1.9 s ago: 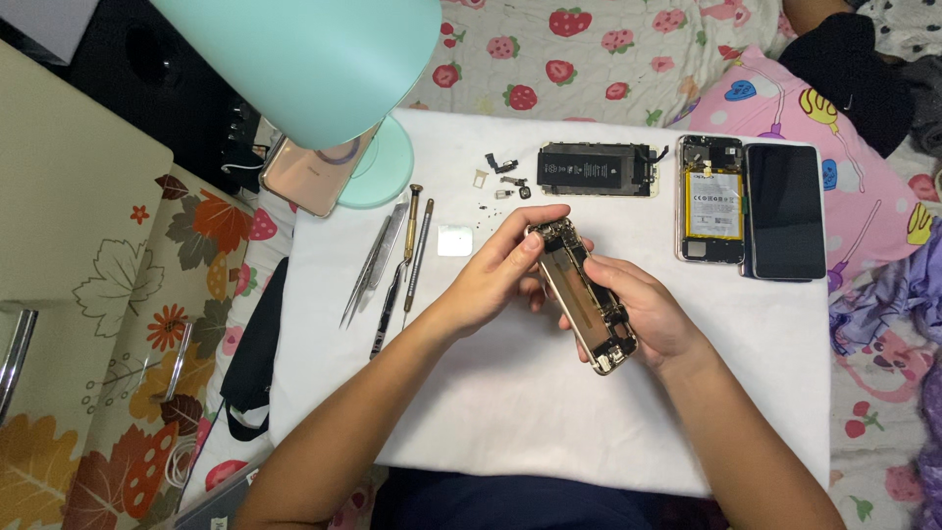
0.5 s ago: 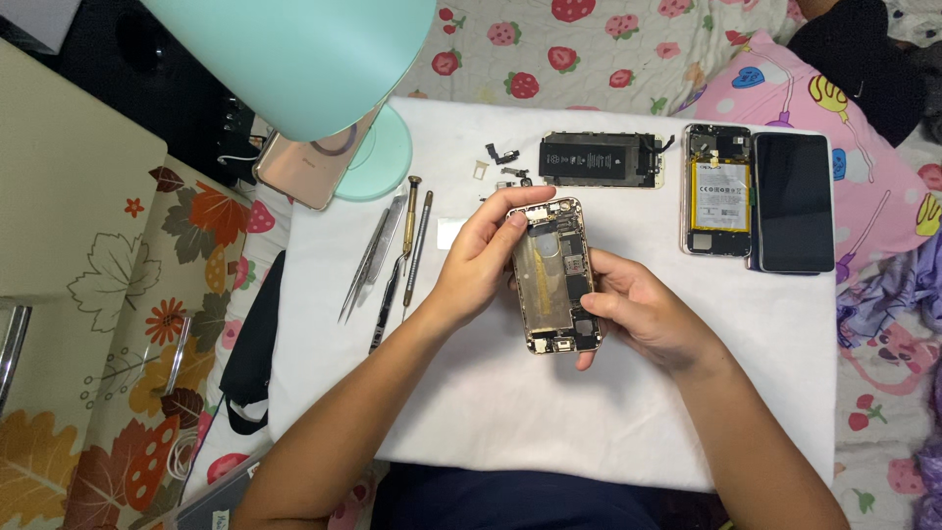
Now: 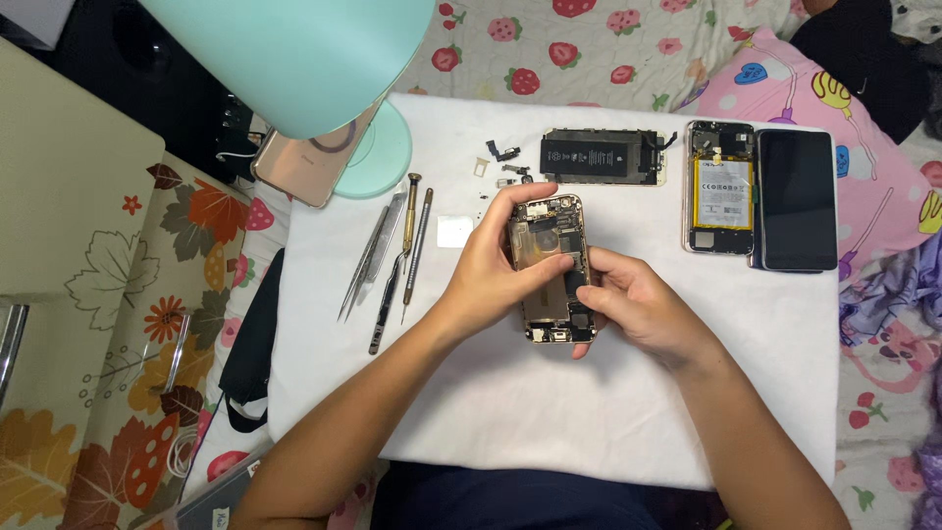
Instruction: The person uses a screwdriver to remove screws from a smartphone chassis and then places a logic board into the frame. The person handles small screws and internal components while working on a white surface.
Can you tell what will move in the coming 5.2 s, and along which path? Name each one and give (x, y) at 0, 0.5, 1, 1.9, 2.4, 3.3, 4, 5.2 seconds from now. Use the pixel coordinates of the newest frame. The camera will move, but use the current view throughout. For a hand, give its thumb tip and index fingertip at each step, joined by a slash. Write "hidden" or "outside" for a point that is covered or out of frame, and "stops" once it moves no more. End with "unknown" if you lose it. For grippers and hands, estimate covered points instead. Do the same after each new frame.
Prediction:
open gold smartphone chassis: (553, 269) (552, 267) (591, 274) (599, 291) (571, 278) (553, 272) (580, 268) (569, 284)
left hand: (572, 262)/(551, 188) (569, 255)/(548, 184) (536, 233)/(562, 225) (550, 265)/(562, 280) (567, 254)/(564, 218) (534, 232)/(528, 225) (533, 239)/(537, 248) (556, 333)/(546, 283)
right hand: (573, 294)/(550, 278) (571, 284)/(553, 275) (614, 267)/(577, 257) (602, 266)/(570, 264) (590, 266)/(574, 253) (548, 319)/(551, 253) (595, 269)/(588, 257) (614, 301)/(581, 276)

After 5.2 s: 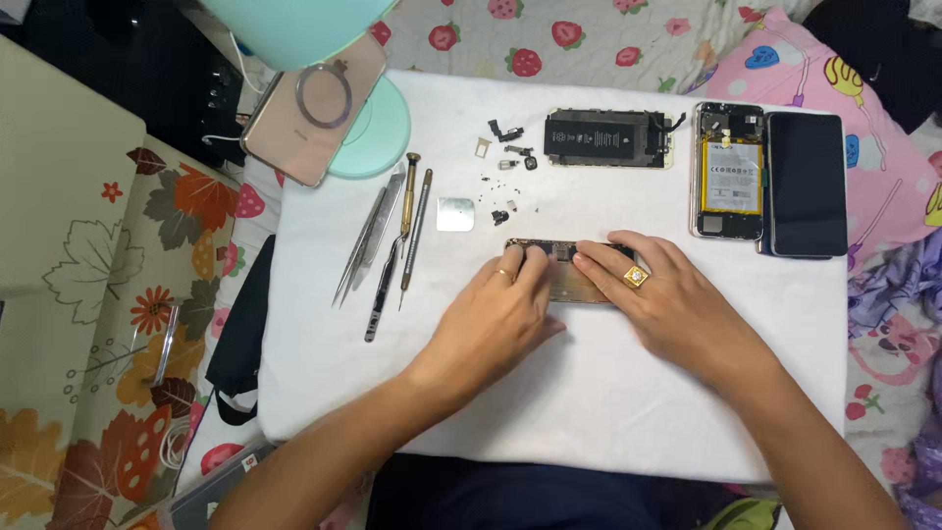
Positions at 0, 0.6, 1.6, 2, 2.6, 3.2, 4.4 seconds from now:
gold-handled screwdriver: (408, 197) (408, 197) (410, 171) (450, 138) (461, 144) (537, 213) (550, 223)
left hand: (558, 323)/(547, 272) (566, 326)/(550, 263) (410, 180)/(395, 185) (465, 152)/(412, 78) (476, 150)/(442, 106) (555, 231)/(517, 176) (566, 238)/(536, 185)
right hand: (618, 290)/(584, 264) (579, 308)/(573, 261) (577, 298)/(564, 261) (577, 296)/(565, 257) (576, 295)/(566, 257) (570, 290)/(572, 265) (580, 277)/(575, 273)

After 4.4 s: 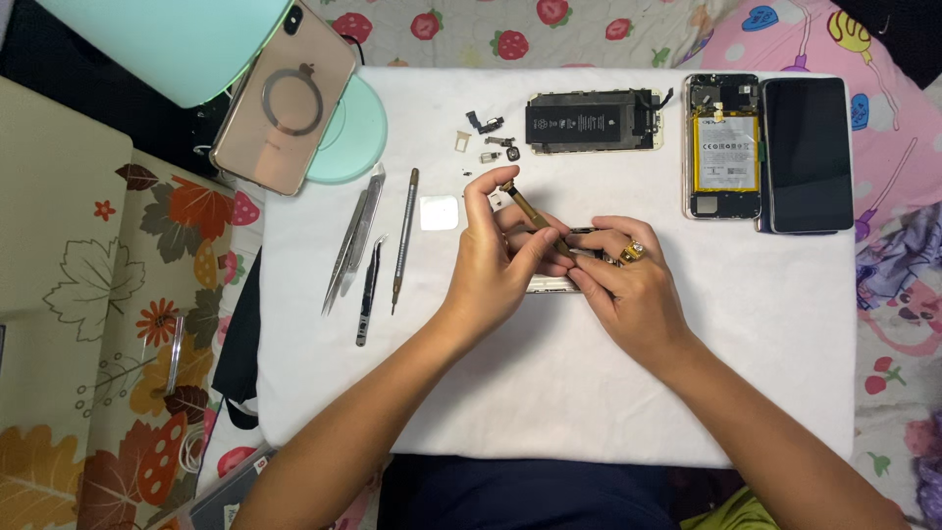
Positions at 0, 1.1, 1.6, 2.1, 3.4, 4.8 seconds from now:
gold-handled screwdriver: (533, 215) (534, 217) (526, 207) (542, 216) (559, 229) (418, 173)
left hand: (551, 229)/(518, 176) (554, 231)/(520, 176) (532, 220)/(511, 169) (545, 230)/(541, 185) (571, 218)/(586, 201) (422, 194)/(418, 142)
right hand: (572, 267)/(567, 263) (571, 268)/(569, 264) (552, 286)/(558, 255) (551, 286)/(555, 257) (550, 286)/(551, 252) (561, 287)/(565, 223)

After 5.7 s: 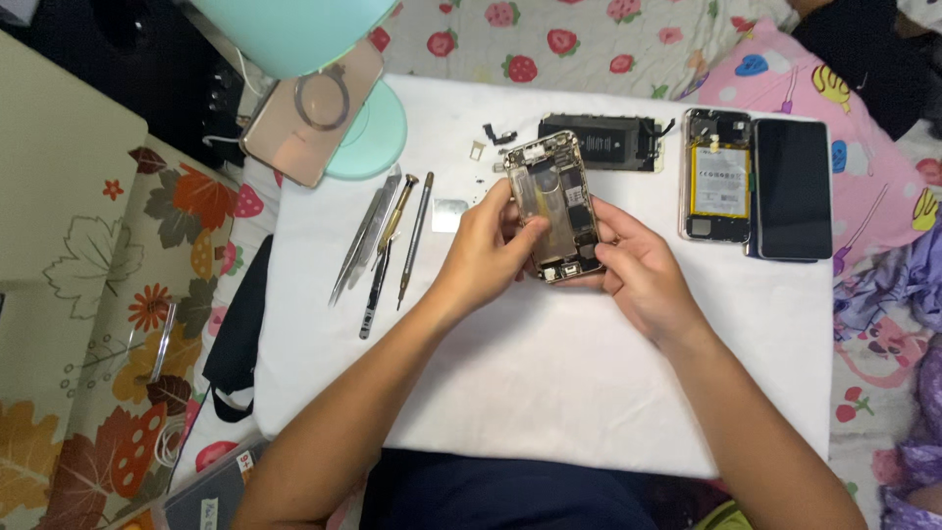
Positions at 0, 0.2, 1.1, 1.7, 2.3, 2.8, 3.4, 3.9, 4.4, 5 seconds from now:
open gold smartphone chassis: (556, 208) (553, 211) (562, 216) (560, 219) (562, 214) (573, 204) (563, 212) (556, 215) (560, 220) (551, 228)
left hand: (544, 220)/(536, 207) (538, 223)/(533, 208) (548, 233)/(540, 225) (549, 240)/(541, 230) (548, 229)/(543, 204) (566, 241)/(555, 212) (571, 250)/(554, 214) (570, 247)/(553, 212) (566, 250)/(550, 215) (563, 262)/(549, 228)
right hand: (590, 249)/(578, 198) (588, 247)/(568, 204) (596, 237)/(578, 210) (594, 239)/(583, 210) (588, 248)/(576, 222) (593, 254)/(593, 213) (580, 263)/(579, 222) (575, 265)/(570, 226) (582, 268)/(575, 242) (576, 270)/(563, 241)

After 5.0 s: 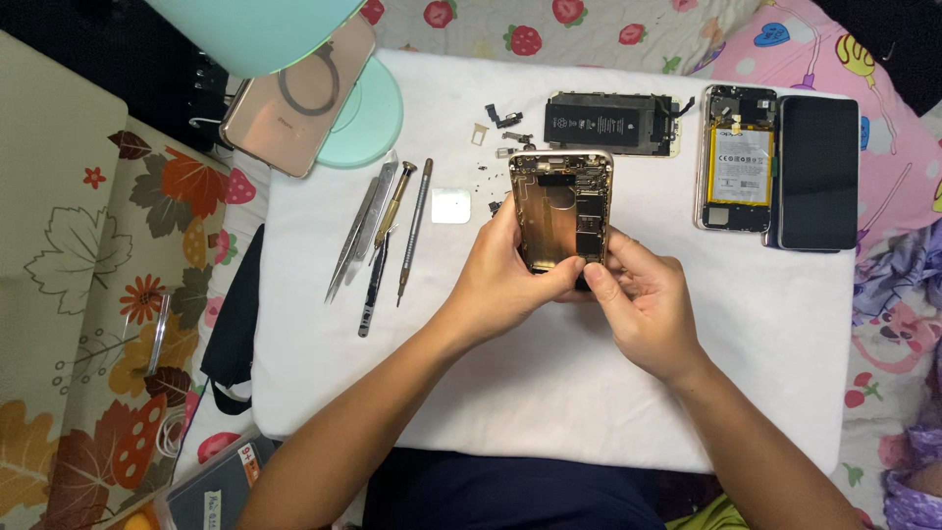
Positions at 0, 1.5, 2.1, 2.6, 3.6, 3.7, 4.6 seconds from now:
open gold smartphone chassis: (561, 219) (574, 221) (557, 245) (555, 247) (581, 262) stops
left hand: (574, 256)/(559, 219) (545, 215)/(550, 219) (532, 206)/(539, 215) (524, 201)/(535, 215) (406, 161)/(429, 151) (406, 161)/(432, 153) (408, 159)/(439, 163)
right hand: (588, 264)/(574, 233) (587, 242)/(576, 225) (573, 262)/(562, 256) (574, 267)/(563, 261) (559, 297)/(564, 220) (578, 262)/(591, 209) (668, 192)/(647, 193)

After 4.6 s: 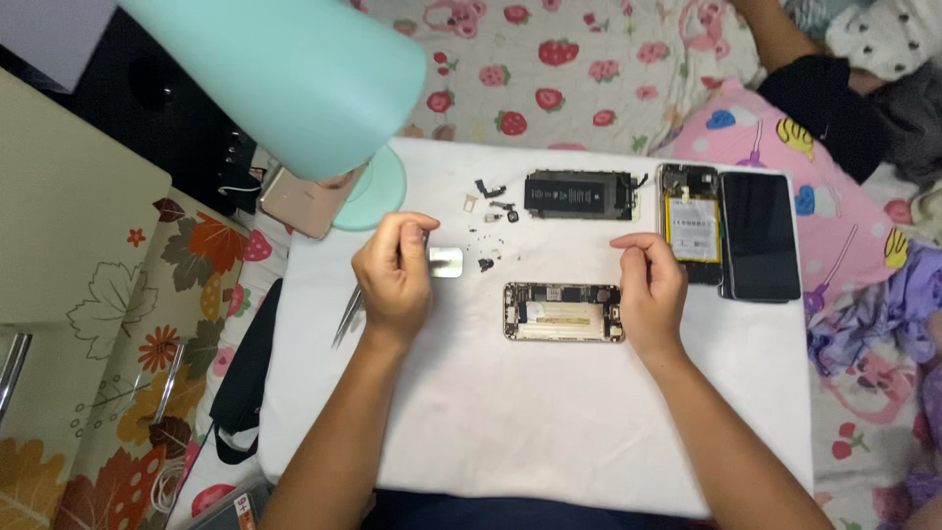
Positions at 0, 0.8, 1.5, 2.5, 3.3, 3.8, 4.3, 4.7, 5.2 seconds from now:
small black camera module: (486, 264) (486, 264) (486, 264) (487, 264) (502, 287) (512, 302) stops
left hand: (409, 223)/(434, 226) (428, 219)/(449, 228) (409, 216)/(429, 224) (478, 278)/(476, 253) (511, 302)/(498, 309) (510, 294)/(497, 296) (508, 312)/(508, 304) (510, 293)/(511, 288) (503, 295)/(500, 290)
right hand: (631, 250)/(613, 251) (626, 253)/(608, 251) (555, 292)/(561, 269) (531, 337)/(536, 281) (532, 305)/(529, 293) (529, 300)/(528, 298) (554, 279)/(541, 278) (524, 301)/(525, 289) (532, 297)/(523, 289)

